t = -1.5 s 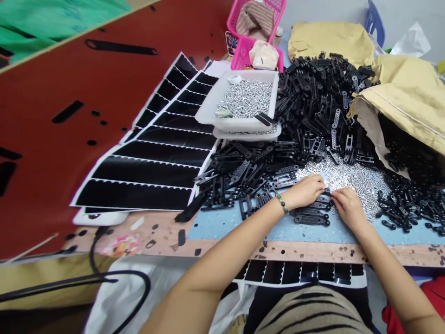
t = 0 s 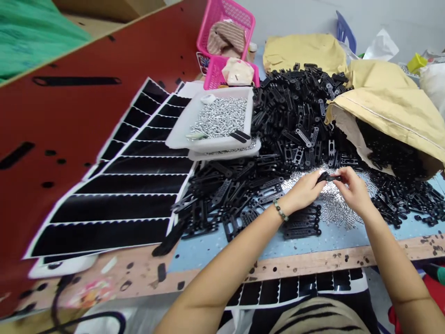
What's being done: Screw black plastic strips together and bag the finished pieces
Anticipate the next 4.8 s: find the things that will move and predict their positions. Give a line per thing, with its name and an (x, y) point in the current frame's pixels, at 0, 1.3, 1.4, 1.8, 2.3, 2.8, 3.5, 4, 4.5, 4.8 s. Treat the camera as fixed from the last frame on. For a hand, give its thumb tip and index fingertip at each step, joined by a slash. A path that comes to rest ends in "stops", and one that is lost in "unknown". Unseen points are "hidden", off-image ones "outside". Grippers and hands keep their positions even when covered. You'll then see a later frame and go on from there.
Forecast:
black plastic strip: (328, 177) (347, 179) (346, 178) (334, 182) stops
left hand: (325, 182)/(326, 181) (347, 180)/(346, 181) (344, 179)/(346, 176) (349, 192)/(349, 193) (342, 182)/(340, 185) (307, 212)/(310, 213) (305, 201)/(313, 194) (300, 200)/(304, 200) (302, 204)/(307, 203) (300, 203)/(304, 204)
right hand: (335, 180)/(331, 176) (369, 196)/(369, 192) (370, 198)/(369, 194) (356, 195)/(353, 194) (349, 195)/(352, 197) (314, 204)/(311, 207) (319, 195)/(317, 198) (323, 197)/(322, 199) (320, 203)/(318, 204) (313, 202)/(310, 205)

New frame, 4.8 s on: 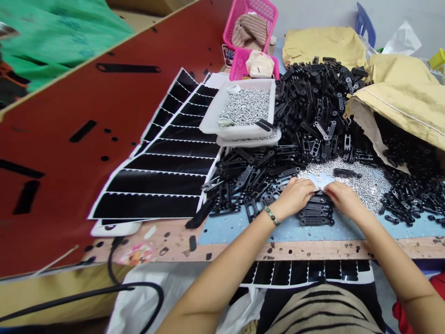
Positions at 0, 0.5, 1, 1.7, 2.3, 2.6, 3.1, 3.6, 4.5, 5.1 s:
left hand: (313, 192)/(317, 194) (314, 192)/(319, 192) (314, 190)/(320, 191) (359, 183)/(361, 187) (334, 186)/(336, 184) (318, 210)/(320, 209) (322, 214)/(324, 218) (319, 214)/(321, 216) (312, 213)/(314, 215) (346, 185)/(348, 186)
right hand: (326, 192)/(323, 195) (329, 196)/(326, 192) (330, 199)/(327, 199) (368, 187)/(366, 188) (343, 203)/(340, 204) (325, 209)/(320, 212) (340, 194)/(336, 192) (353, 187)/(350, 187) (362, 204)/(359, 205) (368, 205)/(365, 204)

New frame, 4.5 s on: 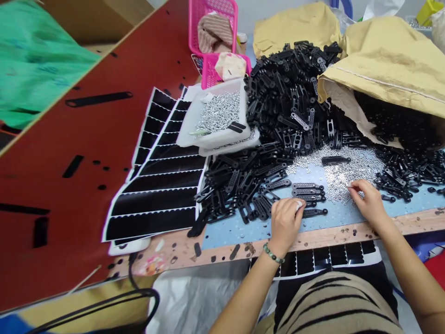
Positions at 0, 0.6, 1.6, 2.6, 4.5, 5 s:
green electric screwdriver: outside outside hidden hidden hidden (283, 219)
left hand: (303, 206)/(305, 208) (336, 172)/(338, 173) (298, 202)/(298, 184) (321, 219)/(306, 181) (319, 215)/(309, 188) (319, 215)/(310, 188)
right hand: (352, 189)/(350, 190) (358, 189)/(356, 188) (319, 213)/(316, 216) unknown

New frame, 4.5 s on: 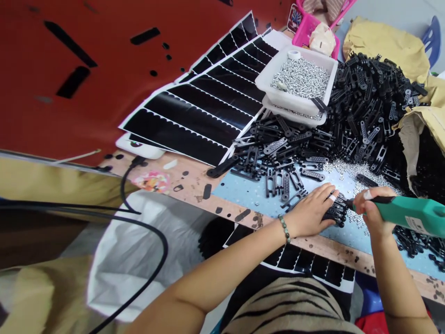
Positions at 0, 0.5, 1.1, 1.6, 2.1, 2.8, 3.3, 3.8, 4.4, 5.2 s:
green electric screwdriver: hidden (416, 226) (417, 229) (416, 231) (422, 237) (413, 204) (428, 243) (418, 251) (428, 255) outside

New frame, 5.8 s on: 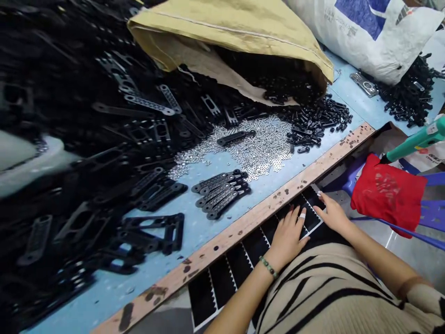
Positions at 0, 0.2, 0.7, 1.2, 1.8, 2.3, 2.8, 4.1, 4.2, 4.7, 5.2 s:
black scalloped sticker strip: (314, 198) (314, 198) (314, 198) (308, 191) (319, 177) (239, 191) hidden hidden hidden hidden outside
black plastic strip: (228, 204) (228, 204) (228, 204) (228, 204) (228, 204) (228, 204) (228, 204) (217, 208) (217, 207) (218, 207) (215, 209)
left hand: (309, 234)/(309, 210) (305, 231)/(311, 217) (311, 208)/(311, 195) (311, 205)/(309, 190) (314, 203)/(313, 198) (279, 196)/(315, 195) (264, 256)/(278, 209) (206, 226)/(192, 222) (206, 226)/(193, 221) (209, 222)/(202, 218) (215, 220)/(205, 220)
right hand: (317, 205)/(317, 192) (319, 199)/(318, 191) (310, 199)/(310, 198) (309, 195)/(312, 193) (333, 177)/(331, 182) (305, 234)/(295, 205) (241, 222)/(234, 220) (220, 204)/(234, 206) stops

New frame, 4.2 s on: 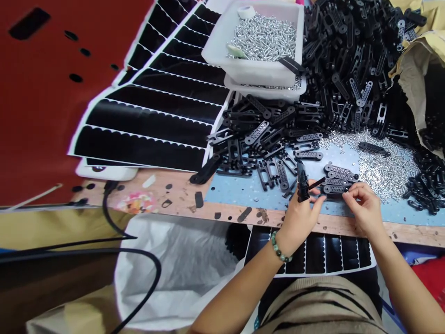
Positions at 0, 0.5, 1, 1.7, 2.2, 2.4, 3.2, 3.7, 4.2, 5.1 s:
black scalloped sticker strip: (302, 182) (305, 174) (303, 171) (303, 170) (301, 182) (309, 191) (329, 195) (325, 152) hidden (344, 175)
left hand: (322, 196)/(319, 186) (323, 195)/(322, 187) (326, 196)/(321, 190) (327, 197)/(324, 189) (326, 207)/(326, 192) (329, 204)/(337, 192) (322, 218)/(334, 196) (326, 211)/(330, 184) (341, 186)/(347, 183) (306, 201)/(327, 191)
right hand: (346, 193)/(347, 202) (345, 192)/(346, 200) (344, 193)/(346, 201) (343, 193)/(346, 202) (336, 195)/(350, 188) (341, 196)/(352, 179) (339, 183)/(341, 183) (343, 183)/(346, 169) (349, 193)/(336, 190) (347, 172)/(347, 171)

